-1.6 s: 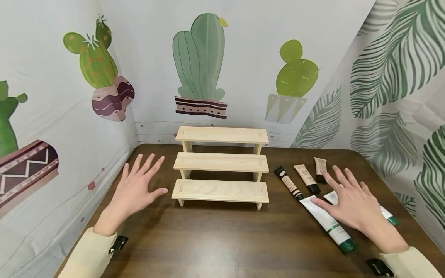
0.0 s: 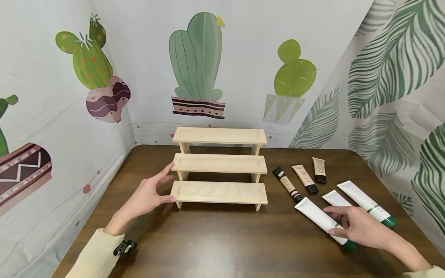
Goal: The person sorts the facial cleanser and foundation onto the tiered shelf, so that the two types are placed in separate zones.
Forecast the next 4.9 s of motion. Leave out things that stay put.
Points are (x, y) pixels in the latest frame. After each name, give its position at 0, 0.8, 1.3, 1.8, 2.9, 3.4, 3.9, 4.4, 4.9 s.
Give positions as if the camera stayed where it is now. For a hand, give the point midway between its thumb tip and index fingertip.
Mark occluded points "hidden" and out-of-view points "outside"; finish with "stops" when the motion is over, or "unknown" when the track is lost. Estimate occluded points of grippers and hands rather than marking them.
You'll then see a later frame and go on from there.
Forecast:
white cleanser tube with green cap: (324, 222) (325, 223) (325, 223) (326, 224) (325, 213) (317, 199) (309, 186) (294, 170) (277, 151)
right hand: (327, 223) (333, 225) (332, 225) (334, 229) (332, 218) (323, 205) (314, 191) (299, 175) (278, 158)

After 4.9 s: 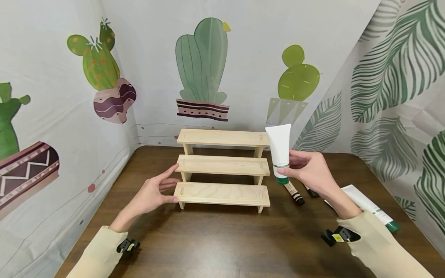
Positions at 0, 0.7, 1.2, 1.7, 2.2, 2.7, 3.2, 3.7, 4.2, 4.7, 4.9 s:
white cleanser tube with green cap: (280, 153) (248, 126) (225, 114) (211, 111) (202, 112) (199, 112) stops
right hand: (281, 160) (247, 136) (223, 123) (209, 118) (202, 117) stops

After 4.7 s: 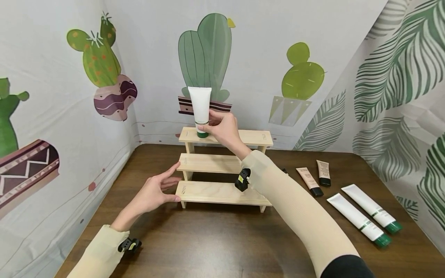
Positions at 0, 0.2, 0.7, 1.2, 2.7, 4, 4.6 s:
right hand: (202, 117) (202, 117) (203, 117) (214, 121) (324, 173) (357, 204) (362, 213)

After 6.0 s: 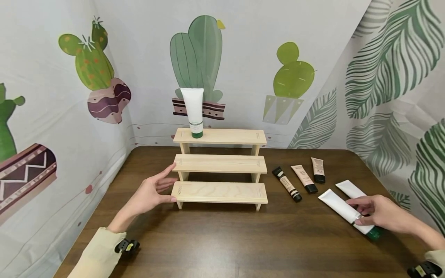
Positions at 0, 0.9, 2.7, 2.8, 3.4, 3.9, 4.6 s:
white cleanser tube with green cap: (348, 213) (344, 212) (343, 215) (343, 215) (338, 208) (333, 198) (314, 181)

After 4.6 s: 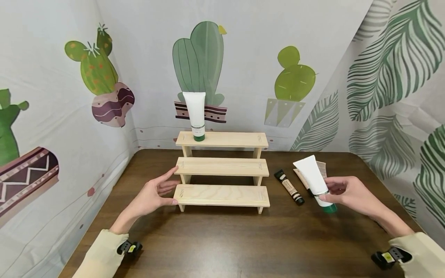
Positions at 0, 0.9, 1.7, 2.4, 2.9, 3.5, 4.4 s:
white cleanser tube with green cap: (316, 184) (282, 155) (251, 127) (231, 117) (227, 114) stops
right hand: (321, 190) (285, 163) (252, 134) (231, 123) (228, 121) stops

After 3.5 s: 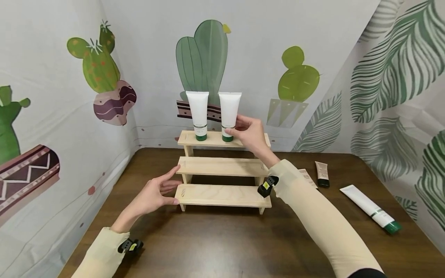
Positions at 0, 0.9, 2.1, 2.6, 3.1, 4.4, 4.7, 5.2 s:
right hand: (229, 122) (229, 123) (230, 122) (235, 123) (258, 134) (351, 185) (363, 194) (373, 203)

